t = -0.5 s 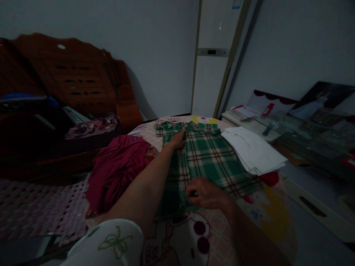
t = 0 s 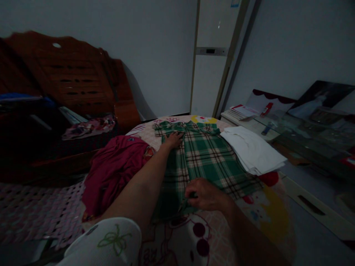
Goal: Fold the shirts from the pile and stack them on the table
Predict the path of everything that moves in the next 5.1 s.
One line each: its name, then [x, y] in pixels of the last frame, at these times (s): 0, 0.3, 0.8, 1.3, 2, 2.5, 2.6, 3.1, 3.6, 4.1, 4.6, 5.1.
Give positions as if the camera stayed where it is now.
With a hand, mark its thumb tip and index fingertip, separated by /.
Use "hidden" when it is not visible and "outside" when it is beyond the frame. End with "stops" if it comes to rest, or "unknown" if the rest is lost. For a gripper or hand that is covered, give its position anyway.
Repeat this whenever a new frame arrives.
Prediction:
left hand: [181, 141]/[183, 136] [170, 135]/[171, 132] [164, 138]/[161, 137] unknown
right hand: [190, 202]/[189, 202] [190, 201]/[188, 202] [190, 200]/[188, 202] [190, 201]/[188, 202] [190, 205]/[186, 205] [184, 202]/[188, 206] [184, 202]/[189, 206] [187, 171]/[187, 177] [185, 137]/[187, 139] [185, 133]/[185, 133] [178, 149]/[177, 144] [215, 162]/[212, 160]

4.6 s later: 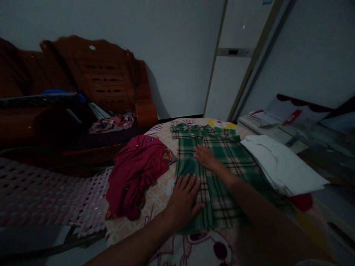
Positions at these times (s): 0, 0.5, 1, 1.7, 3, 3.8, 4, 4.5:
green plaid shirt: [212, 166] [217, 170] [219, 172] [209, 169] [205, 165] stops
left hand: [204, 207]/[203, 181] [205, 203]/[207, 182] [216, 207]/[218, 185] [230, 192]/[231, 182] [231, 198]/[233, 200] [229, 198]/[224, 199] [227, 199]/[224, 199] [226, 201]/[225, 200]
right hand: [195, 154]/[194, 148] [237, 174]/[233, 171] [297, 191]/[292, 195] [251, 194]/[251, 196] unknown

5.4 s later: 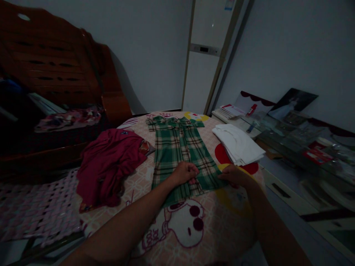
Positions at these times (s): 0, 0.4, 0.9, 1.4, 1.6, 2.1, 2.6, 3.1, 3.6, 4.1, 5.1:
green plaid shirt: [181, 151] [181, 151] [182, 154] [181, 155] [180, 154] [181, 154] [182, 154] [182, 154] [181, 153] [181, 150] [177, 140]
left hand: [198, 175]/[199, 175] [197, 177]/[197, 179] [184, 162]/[186, 155] [155, 138]/[156, 139] [153, 135]/[153, 136] [154, 134]/[153, 136] [159, 142]/[164, 139] [170, 160]/[173, 159] [175, 203]/[182, 199] [170, 185]/[181, 184] [167, 159]/[171, 158]
right hand: [218, 176]/[228, 181] [222, 181]/[230, 184] [200, 191]/[195, 178] [200, 192]/[194, 179] [201, 191]/[195, 179] [202, 192]/[195, 180] [201, 192]/[195, 179] [203, 191]/[198, 181] [212, 189]/[199, 183] [210, 172]/[202, 172] [198, 154]/[193, 153]

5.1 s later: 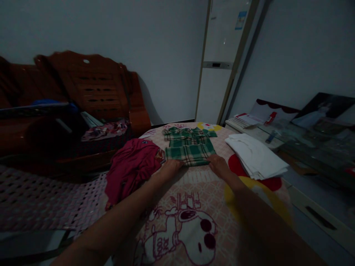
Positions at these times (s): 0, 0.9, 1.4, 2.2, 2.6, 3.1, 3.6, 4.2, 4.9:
green plaid shirt: [190, 149] [199, 190] [201, 188] [200, 188] [200, 188] [200, 187] [201, 187] stops
left hand: [180, 168]/[184, 167] [202, 185]/[204, 188] [199, 164]/[203, 162] stops
right hand: [211, 164]/[206, 163] [216, 183]/[215, 186] [222, 149]/[222, 150] [227, 150]/[226, 150] [209, 150]/[208, 150] [211, 143]/[211, 144] [205, 149]/[203, 148] [210, 141]/[208, 140] [210, 141]/[211, 143]

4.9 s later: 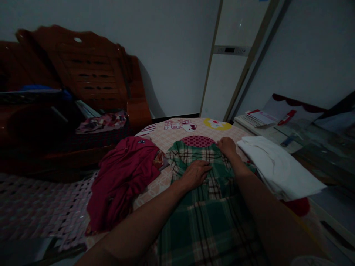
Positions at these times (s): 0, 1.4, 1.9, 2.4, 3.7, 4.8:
left hand: [206, 174]/[213, 169] [207, 174]/[213, 170] [207, 174]/[213, 171] [181, 148]/[183, 145] [165, 145]/[167, 144] [175, 152]/[178, 152]
right hand: [219, 142]/[220, 144] [218, 143]/[218, 142] [218, 141]/[216, 141] [211, 154]/[211, 148] [212, 155]/[209, 151] [212, 162]/[207, 159]

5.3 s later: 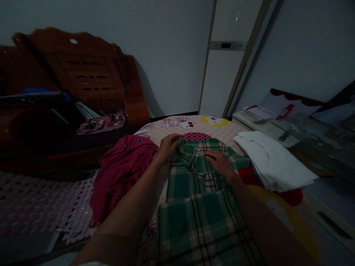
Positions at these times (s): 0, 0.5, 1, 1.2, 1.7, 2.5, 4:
left hand: [178, 142]/[183, 137] [195, 156]/[195, 154] [186, 148]/[190, 149] [168, 141]/[171, 139] [169, 143]/[171, 141] [175, 132]/[178, 133] [174, 142]/[178, 139]

